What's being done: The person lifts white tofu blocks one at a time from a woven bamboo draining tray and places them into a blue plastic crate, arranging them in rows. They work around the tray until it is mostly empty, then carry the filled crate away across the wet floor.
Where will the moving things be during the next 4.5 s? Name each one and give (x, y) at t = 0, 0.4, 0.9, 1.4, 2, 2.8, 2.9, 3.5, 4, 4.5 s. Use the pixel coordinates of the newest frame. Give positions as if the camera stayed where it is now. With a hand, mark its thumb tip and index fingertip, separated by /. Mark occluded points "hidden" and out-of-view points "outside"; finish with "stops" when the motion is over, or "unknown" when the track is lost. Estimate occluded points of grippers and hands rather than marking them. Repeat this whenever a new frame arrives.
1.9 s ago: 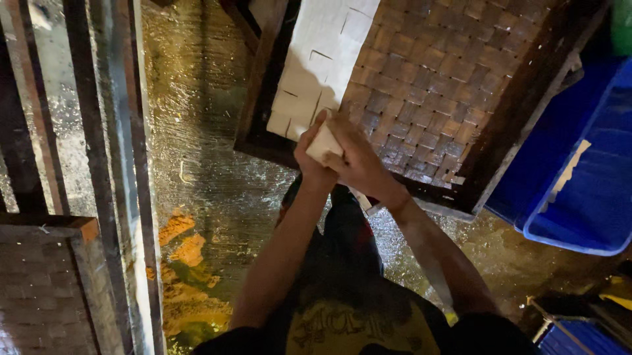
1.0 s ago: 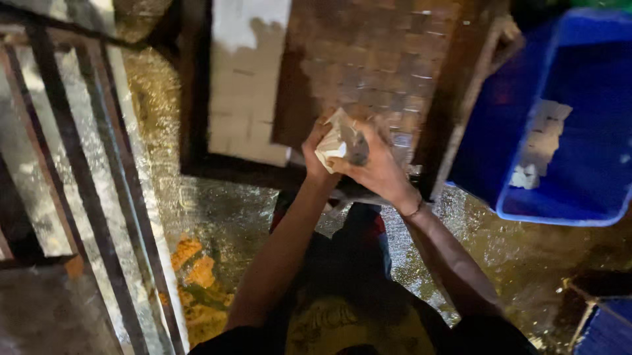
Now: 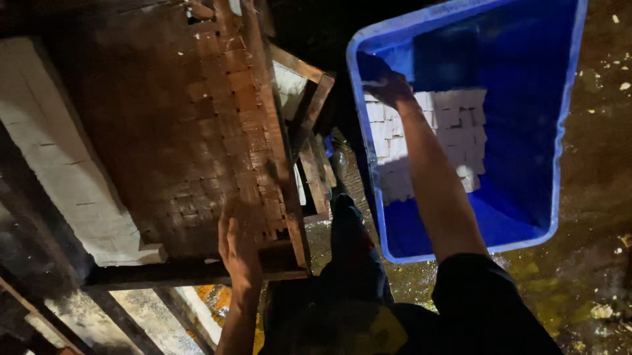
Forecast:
stack of white tofu blocks: hidden hidden (48, 31) (74, 49) (86, 80) (88, 177) (94, 183) (97, 208) (94, 228) (268, 185)
stack of white tofu blocks: hidden hidden hidden hidden hidden (46, 125) (100, 112) (98, 157) (127, 169) (433, 76)
left hand: (229, 227)/(233, 201) (163, 253)/(153, 246) (144, 233)/(116, 232) (147, 237)/(126, 232) (126, 232)/(107, 228) (60, 179)/(59, 158) (67, 186)/(69, 166) (72, 212)/(81, 191) (78, 233)/(84, 205) (243, 184)/(258, 160)
right hand: (356, 89)/(370, 64) (385, 30)/(388, 13) (20, 28)/(49, 20) (61, 55)/(45, 31) (106, 105)/(74, 62) (43, 138)/(29, 110) (87, 124)/(93, 106) (106, 181)/(89, 150) (122, 166)/(116, 134) (420, 59)/(433, 47)

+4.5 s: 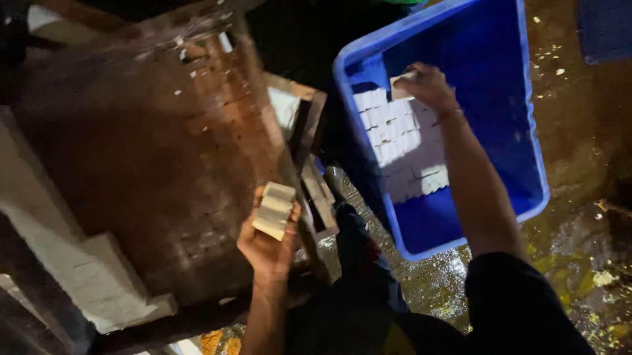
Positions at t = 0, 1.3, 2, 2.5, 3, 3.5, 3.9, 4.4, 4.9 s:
stack of white tofu blocks: hidden hidden (99, 227) (128, 240) (242, 218) (438, 60) hidden hidden hidden
left hand: (249, 213)/(260, 188) (306, 211)/(315, 186) (135, 303)/(113, 308) (141, 301)/(122, 302) (138, 306)/(119, 310) unknown
right hand: (388, 74)/(396, 63) (445, 45)/(451, 37) (101, 236)/(87, 213) (130, 250)/(109, 228) (234, 221)/(229, 196) (425, 59)/(430, 61) (384, 88)/(379, 77) (376, 61)/(368, 47) (19, 124)/(18, 101)

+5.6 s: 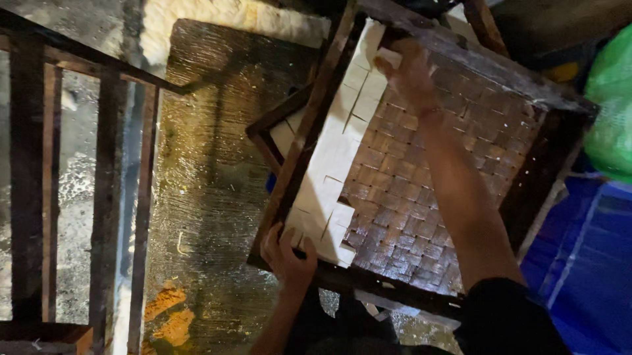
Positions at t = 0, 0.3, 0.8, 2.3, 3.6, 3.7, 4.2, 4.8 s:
stack of white tofu blocks: (388, 59) (384, 69) (375, 97) (300, 206) (420, 242) (441, 248) (540, 261) (567, 203)
stack of white tofu blocks: hidden hidden hidden (348, 155) (607, 224) (574, 213) (525, 198) (587, 208)
left hand: (304, 237)/(290, 228) (306, 237)/(292, 229) (333, 176)/(321, 159) (274, 199)/(293, 188) (406, 231)/(418, 223) (430, 235)/(439, 228) (542, 249)/(529, 238) (600, 235)/(572, 215)
right hand: (371, 53)/(391, 25) (364, 72)/(369, 42) (359, 105)/(367, 74) (336, 167)/(342, 142) (620, 224)/(612, 212) (585, 206)/(580, 198) (533, 194)/(541, 179) (556, 195)/(566, 184)

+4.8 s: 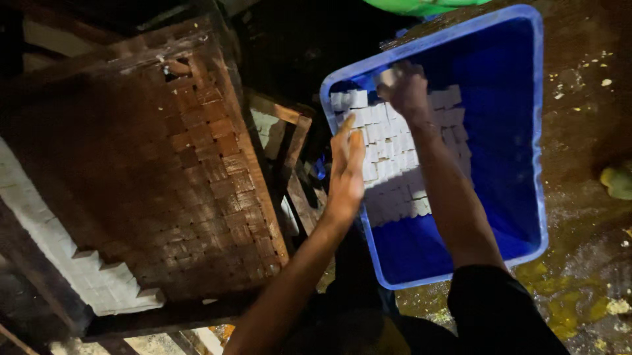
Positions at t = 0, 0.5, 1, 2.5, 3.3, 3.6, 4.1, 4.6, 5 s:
stack of white tofu blocks: hidden hidden outside (13, 187) (65, 277) (74, 284) (72, 307) (227, 246) (330, 200)
stack of white tofu blocks: hidden hidden hidden hidden (64, 194) (85, 201) (53, 229) (436, 85) (420, 83)
left hand: (355, 140)/(352, 115) (168, 288)/(162, 269) (123, 287)/(99, 293) (43, 236)/(54, 218) (40, 284)/(42, 265) (47, 293)/(53, 271) (39, 320)/(48, 296) (190, 248)/(208, 221) (308, 196)/(324, 169)
right hand: (363, 81)/(379, 54) (357, 64)/(358, 51) outside (13, 199)/outside (66, 203)/(40, 176) (85, 211)/(70, 185) (50, 239)/(49, 211) (420, 70)/(427, 55) (407, 62)/(433, 45)

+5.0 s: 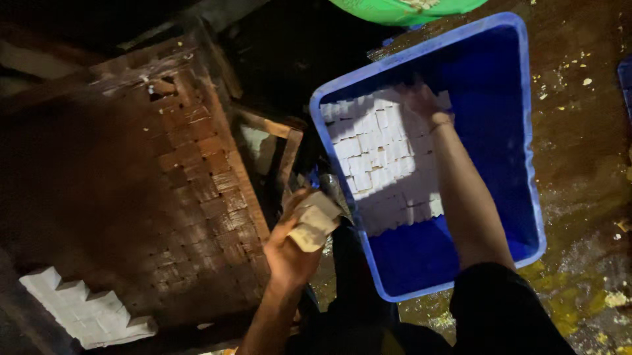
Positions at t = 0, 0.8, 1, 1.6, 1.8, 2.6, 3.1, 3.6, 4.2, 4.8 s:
stack of white tofu blocks: (314, 221) (416, 91) hidden hidden hidden hidden hidden hidden hidden hidden
stack of white tofu blocks: (41, 282) (41, 282) (41, 282) (41, 282) (41, 282) (72, 273) (80, 272) (66, 315) (88, 326) (131, 275)
stack of white tofu blocks: hidden hidden hidden hidden hidden hidden hidden (30, 329) (79, 297) outside
left hand: (291, 219)/(307, 190) (365, 166)/(370, 151) (324, 217)/(334, 193) (152, 333)/(141, 324) (105, 342)/(91, 345) (92, 325)/(76, 325) (94, 322)/(79, 323) (43, 326)/(47, 303) (65, 338)/(74, 313) (118, 280)/(122, 271)
right hand: (385, 77)/(410, 60) (397, 84)/(403, 61) (356, 93)/(363, 91) (337, 97)/(332, 86) (144, 221)/(140, 210) (72, 276)/(44, 250) (87, 278)/(57, 256) (52, 319)/(40, 288) (113, 285)/(87, 268) (127, 340)/(100, 338)

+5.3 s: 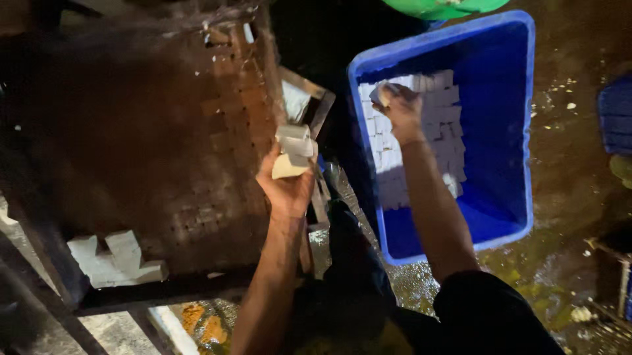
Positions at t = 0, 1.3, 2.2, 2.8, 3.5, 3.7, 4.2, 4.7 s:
stack of white tofu blocks: (293, 152) (391, 117) (420, 87) hidden hidden hidden hidden hidden
stack of white tofu blocks: (383, 96) (373, 76) stops
white tofu block: (121, 243) (121, 243) (121, 243) (121, 243) (114, 243) (123, 239) (431, 106) (430, 82)
white tofu block: (83, 248) (83, 248) (83, 248) (83, 248) (78, 250) (84, 249) (97, 248) (293, 187)
left hand: (270, 148)/(285, 131) (398, 119)/(386, 103) (403, 112)/(376, 100) (207, 319)/(198, 317) (112, 266)/(93, 253) (106, 237)/(108, 217) (103, 249)/(103, 232) (293, 198)/(278, 178)
right hand: (380, 79)/(380, 72) (421, 83)/(389, 80) (424, 74)/(422, 68) (427, 42)/(433, 35) (130, 235)/(121, 220) (139, 225)/(137, 204) (428, 92)/(435, 82) (426, 69)/(426, 64)

